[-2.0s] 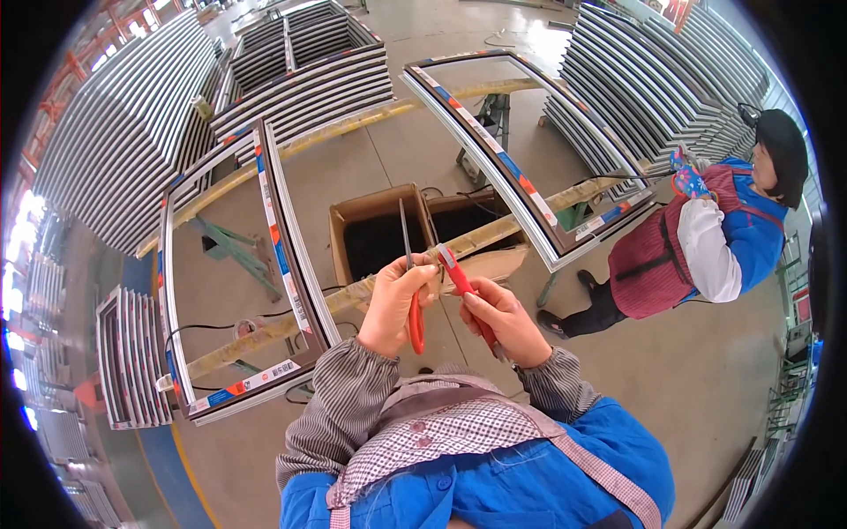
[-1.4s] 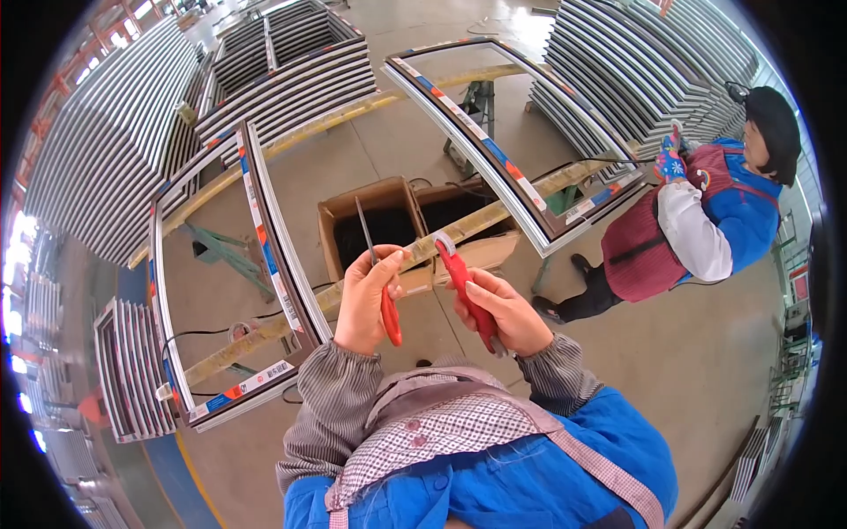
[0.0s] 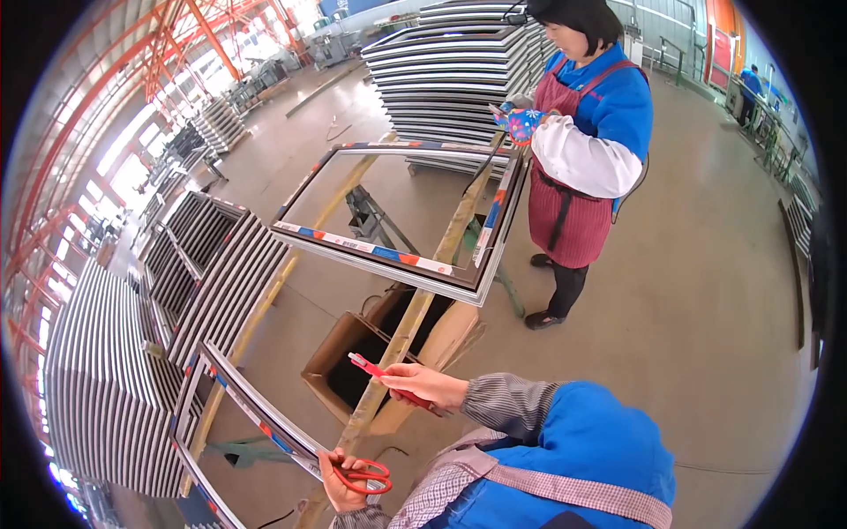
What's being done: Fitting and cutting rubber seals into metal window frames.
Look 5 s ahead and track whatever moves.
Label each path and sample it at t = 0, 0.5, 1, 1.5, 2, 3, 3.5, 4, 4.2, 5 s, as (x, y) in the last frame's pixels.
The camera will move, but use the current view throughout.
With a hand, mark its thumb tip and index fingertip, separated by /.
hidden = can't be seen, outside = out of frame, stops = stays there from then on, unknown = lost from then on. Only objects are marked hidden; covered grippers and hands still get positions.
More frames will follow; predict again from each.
red-handled scissors: (349, 475) (351, 450) (369, 414) (430, 381) (434, 376) (429, 386) (430, 378) (408, 379) (408, 384) (401, 418)
red seal roller tool: (394, 384) (363, 442) (386, 410) (448, 381) (450, 377) (445, 385) (446, 378) (426, 380) (423, 382) (410, 410)
left hand: (318, 454)/(332, 456) (321, 441)/(331, 422) (346, 420)/(361, 407) (368, 415)/(358, 414) (370, 415)/(361, 413) (372, 416)/(373, 415) (438, 408)/(437, 401) (420, 399)/(429, 401) (394, 404)/(413, 400) (378, 409)/(387, 401)
right hand: (383, 379)/(384, 386) (370, 453)/(355, 438) (393, 428)/(379, 412) (443, 393)/(433, 383) (445, 386)/(438, 379) (441, 397)/(431, 388) (444, 390)/(434, 381) (424, 394)/(414, 383) (425, 397)/(414, 390) (415, 423)/(413, 423)

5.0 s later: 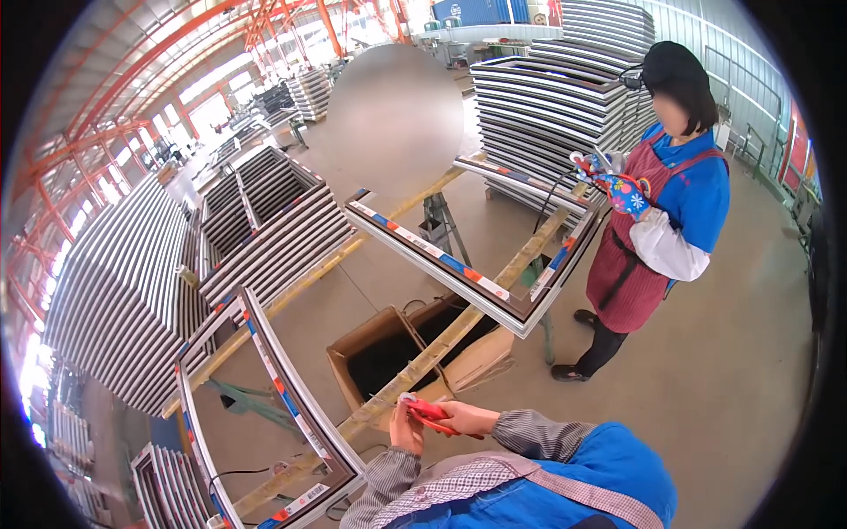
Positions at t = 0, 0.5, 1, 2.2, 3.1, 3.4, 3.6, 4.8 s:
red-handled scissors: (421, 415) (392, 446) (409, 447) (460, 488) (433, 450) (424, 445) (419, 444) (443, 434)
red seal roller tool: (431, 411) (399, 426) (446, 377) (454, 443) (426, 410) (429, 404) (424, 407) (445, 403)
left hand: (400, 401)/(411, 397) (366, 425)/(378, 427) (392, 419)/(398, 416) (443, 466)/(450, 455) (417, 423)/(420, 421) (412, 412)/(416, 409) (410, 412)/(414, 409) (434, 409)/(436, 409)
right hand: (432, 424)/(429, 424) (401, 438)/(393, 425) (436, 363)/(437, 369) (447, 429)/(445, 446) (422, 394)/(417, 414) (426, 385)/(416, 405) (422, 390)/(412, 408) (444, 390)/(437, 404)

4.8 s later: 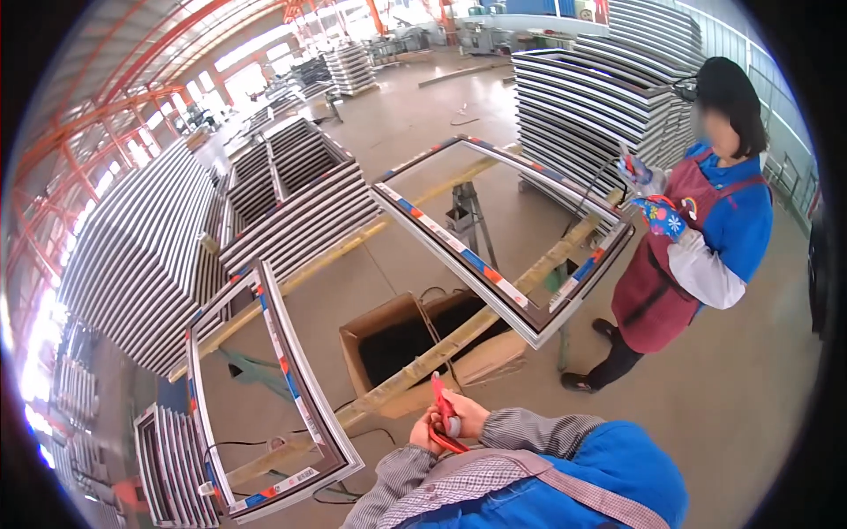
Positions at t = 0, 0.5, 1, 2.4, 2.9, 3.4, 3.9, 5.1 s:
red-handled scissors: (437, 435) (426, 433) (423, 430) (423, 434) (417, 432) (423, 434) stops
red seal roller tool: (443, 405) (433, 402) (432, 401) (430, 404) (425, 403) (430, 404) (427, 408) (432, 411)
left hand: (432, 409)/(433, 409) (420, 405)/(423, 404) (416, 404)/(418, 407) (419, 409)/(418, 411) (415, 408)/(416, 411) (418, 408)/(420, 412) stops
right hand: (444, 391)/(434, 405) (432, 387)/(422, 403) (430, 387)/(420, 402) (426, 392)/(419, 404) (420, 390)/(413, 406) (425, 392)/(418, 407) (423, 396)/(416, 410) (428, 399)/(423, 412)

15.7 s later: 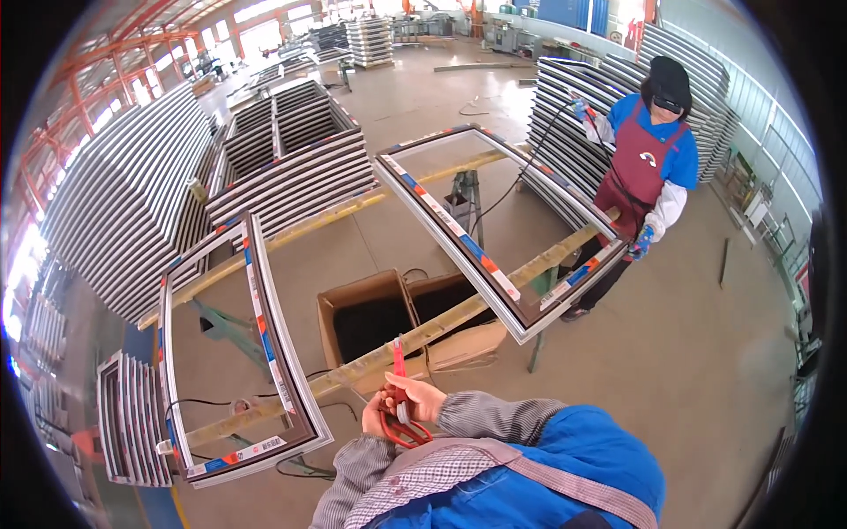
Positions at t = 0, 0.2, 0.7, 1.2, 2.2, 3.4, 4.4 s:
red seal roller tool: (400, 377) (405, 381) (413, 380) (413, 380) (413, 390) (405, 400) (397, 395)
left hand: (379, 393)/(387, 386) (389, 393)/(395, 387) (389, 380)/(406, 384) (386, 382)/(402, 384) (389, 392)/(402, 395) (385, 402)/(392, 407) (385, 400)/(398, 398)
right hand: (388, 374)/(389, 387) (392, 377)/(392, 389) (399, 372)/(397, 383) (398, 374)/(398, 384) (399, 386)/(400, 396) (402, 390)/(397, 405) (397, 390)/(392, 399)

